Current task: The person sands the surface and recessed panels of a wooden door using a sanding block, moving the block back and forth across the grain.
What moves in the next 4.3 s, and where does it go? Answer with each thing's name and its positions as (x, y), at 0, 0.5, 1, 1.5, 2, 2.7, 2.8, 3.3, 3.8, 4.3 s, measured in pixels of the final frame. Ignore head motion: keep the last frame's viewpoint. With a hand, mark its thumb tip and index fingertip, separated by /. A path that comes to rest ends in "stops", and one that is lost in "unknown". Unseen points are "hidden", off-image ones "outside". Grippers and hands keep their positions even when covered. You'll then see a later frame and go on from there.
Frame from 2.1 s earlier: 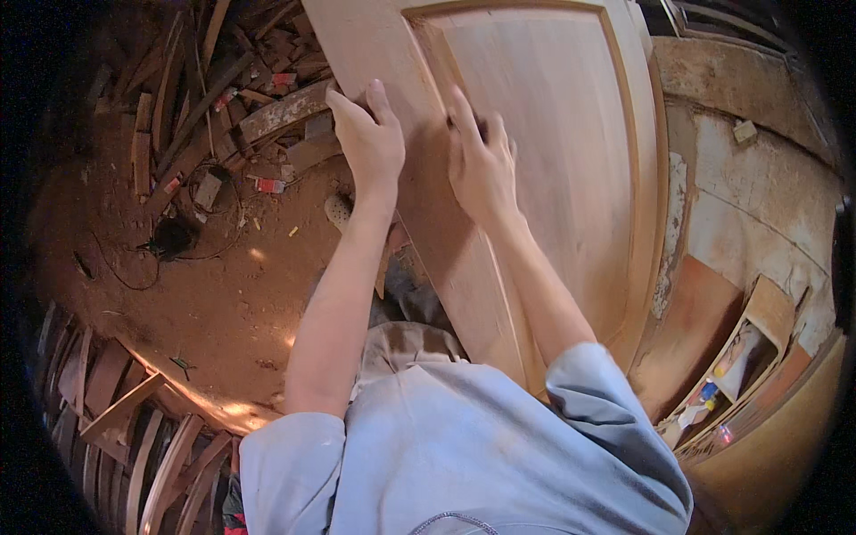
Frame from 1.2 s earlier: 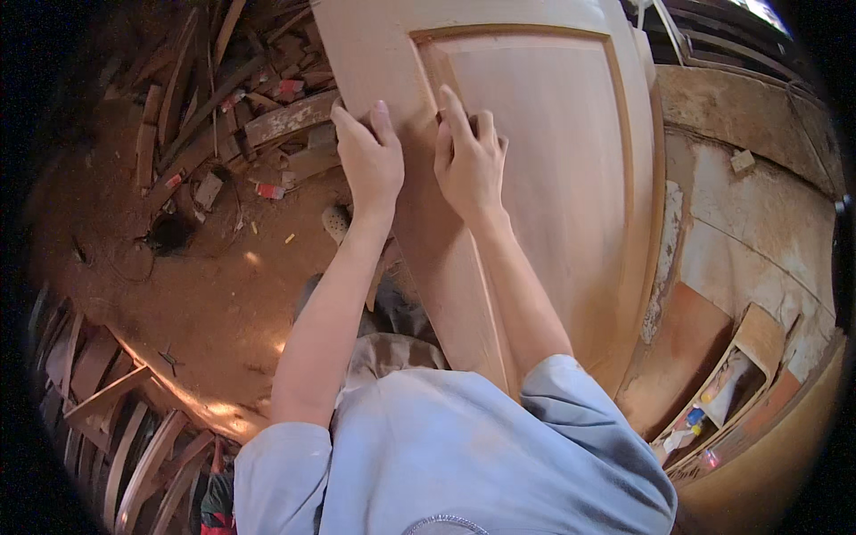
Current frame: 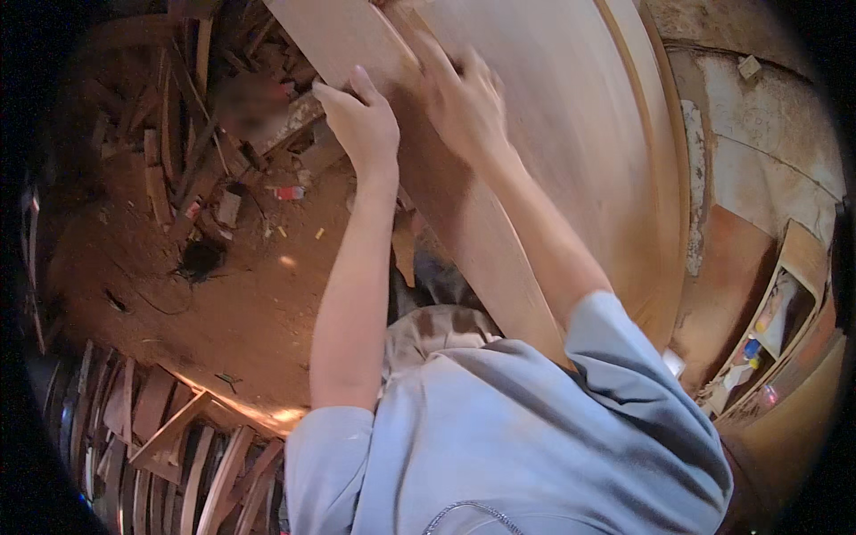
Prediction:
small dark sanding block: (423, 56) (395, 10) (412, 46) (467, 125) (469, 144) (461, 125) (513, 221) (515, 227) (428, 60) (409, 24)
right hand: (432, 75)/(426, 37) (402, 29)/outside (422, 63)/(415, 23) (473, 138)/(469, 100) (477, 168)/(474, 120) (467, 145)/(468, 112) (516, 230)/(515, 206) (518, 235)/(511, 212) (423, 80)/(418, 37) (410, 47)/outside

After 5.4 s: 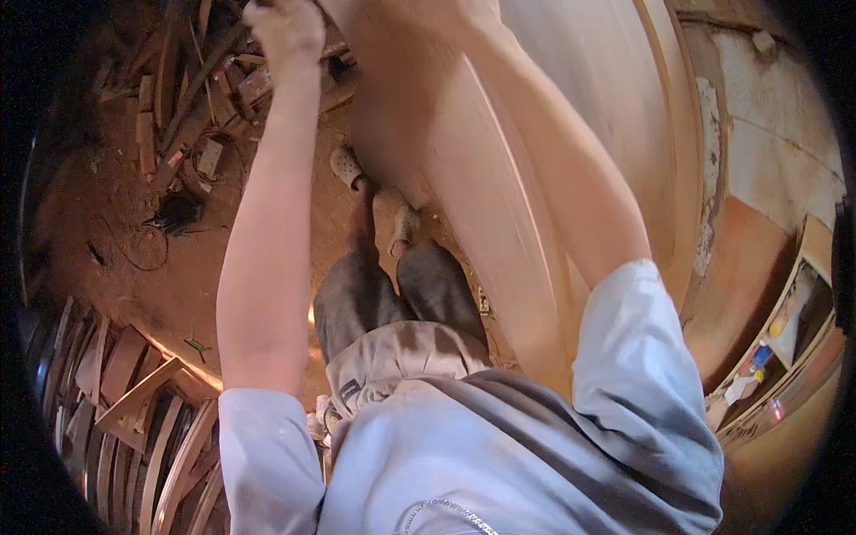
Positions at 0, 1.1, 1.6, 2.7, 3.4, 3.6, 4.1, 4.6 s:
small dark sanding block: hidden (558, 289) (566, 336) (570, 330) (466, 13) (529, 60) (639, 188) (612, 234)
left hand: outside/(243, 7) (497, 241)/(460, 221) (487, 237)/(450, 218) (498, 244)/(456, 224) (504, 260)/(459, 238) (505, 258)/(464, 237) (497, 244)/(457, 218) (492, 233)/(459, 211)
right hand: outside (554, 292)/(565, 270) (560, 337)/(567, 319) (567, 331)/(572, 315) (462, 19)/outside outside (633, 176)/(638, 162) (604, 235)/(625, 211)

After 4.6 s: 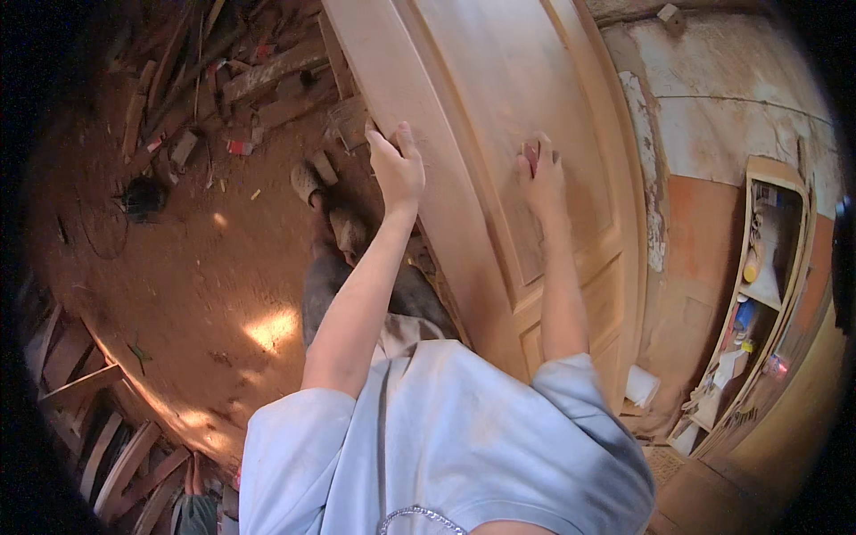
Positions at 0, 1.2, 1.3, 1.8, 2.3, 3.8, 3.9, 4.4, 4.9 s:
small dark sanding block: (532, 155) (491, 213) (484, 189) (514, 281) (512, 269) (430, 66) (457, 138) (396, 4) (429, 64)
left hand: (404, 123)/(379, 119) (401, 127)/(375, 121) (391, 130)/(367, 123) (393, 132)/(374, 127) (396, 127)/(375, 118) (400, 127)/(371, 121) (386, 128)/(354, 124) outside/(287, 15) outside
right hand: (524, 157)/(540, 132) (492, 216)/(491, 192) (479, 197)/(479, 173) (504, 289)/(503, 261) (507, 278)/(505, 249) (434, 68)/(434, 41) (459, 143)/(460, 112) (403, 6)/outside (432, 67)/(431, 47)

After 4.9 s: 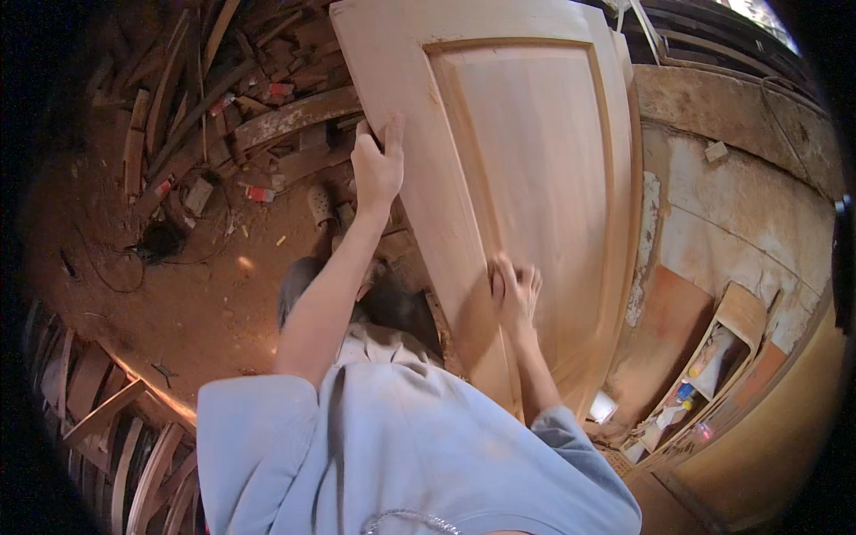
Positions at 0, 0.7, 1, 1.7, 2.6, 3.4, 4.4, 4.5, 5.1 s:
small dark sanding block: (496, 276) (473, 185) (453, 118) (478, 197) (497, 281) (518, 380) (473, 97) (513, 148) (482, 290)
left hand: (400, 112)/(383, 122) (394, 123)/(384, 123) (388, 117)/(377, 121) (392, 118)/(379, 119) (312, 167)/(279, 151) (290, 332)/(288, 329) (208, 302)/(210, 299) (207, 283)/(210, 284) (209, 269)/(203, 260)
right hand: (497, 275)/(500, 254) (476, 188)/(476, 163) (457, 125)/(460, 98) (478, 205)/(481, 178) (499, 284)/(502, 267) (514, 380)/(516, 369) (470, 103)/(480, 71) (506, 149)/(534, 123) (474, 290)/(503, 282)

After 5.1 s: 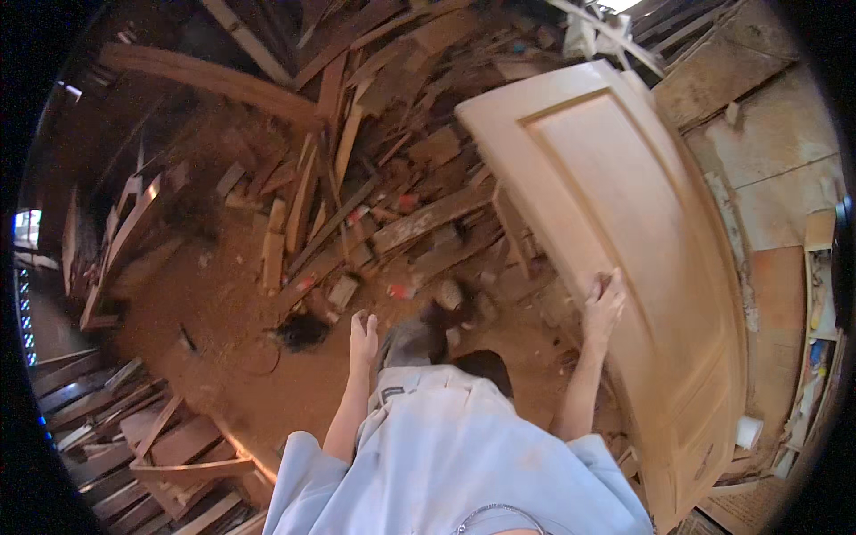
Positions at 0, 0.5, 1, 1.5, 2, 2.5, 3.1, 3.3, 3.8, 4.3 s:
small dark sanding block: (603, 282) (522, 280) (403, 285) (420, 178) (529, 133) (526, 126) (529, 124) (558, 118) (591, 104) hidden
left hand: (369, 314)/(361, 312) (279, 356)/(296, 368) (259, 228)/(267, 241) (380, 129)/(383, 142) (528, 70)/(515, 73) (547, 79)/(532, 87) (548, 74)/(536, 92) (548, 75)/(537, 93) (554, 74)/(544, 92) (556, 78)/(547, 96)
right hand: (597, 285)/(616, 269) (516, 286)/(539, 270) (387, 284)/(407, 275) (409, 176)/(432, 171) (526, 132)/(551, 135) (518, 123)/(537, 130) (524, 118)/(528, 127) (549, 112)/(555, 124) (587, 98)/(591, 109) (590, 100)/(598, 106)

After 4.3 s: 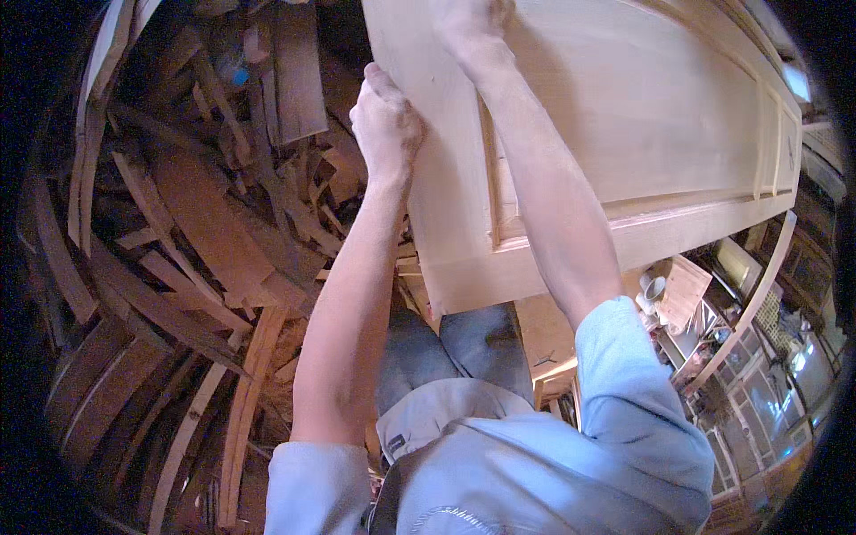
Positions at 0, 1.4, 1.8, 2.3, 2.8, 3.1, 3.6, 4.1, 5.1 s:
small dark sanding block: hidden outside (451, 3) outside (444, 1) outside (471, 25) (481, 97) (477, 88)
left hand: (378, 66)/(395, 82) (359, 77)/(383, 95) (358, 79)/(382, 96) (365, 70)/(390, 89) (352, 79)/(373, 95) (374, 72)/(394, 89) (382, 65)/(396, 78) (370, 68)/(390, 85) (365, 71)/(380, 87)
right hand: outside outside (435, 10)/(465, 6) outside (430, 8)/(461, 9) outside outside (471, 93)/(491, 96) (460, 94)/(479, 95)

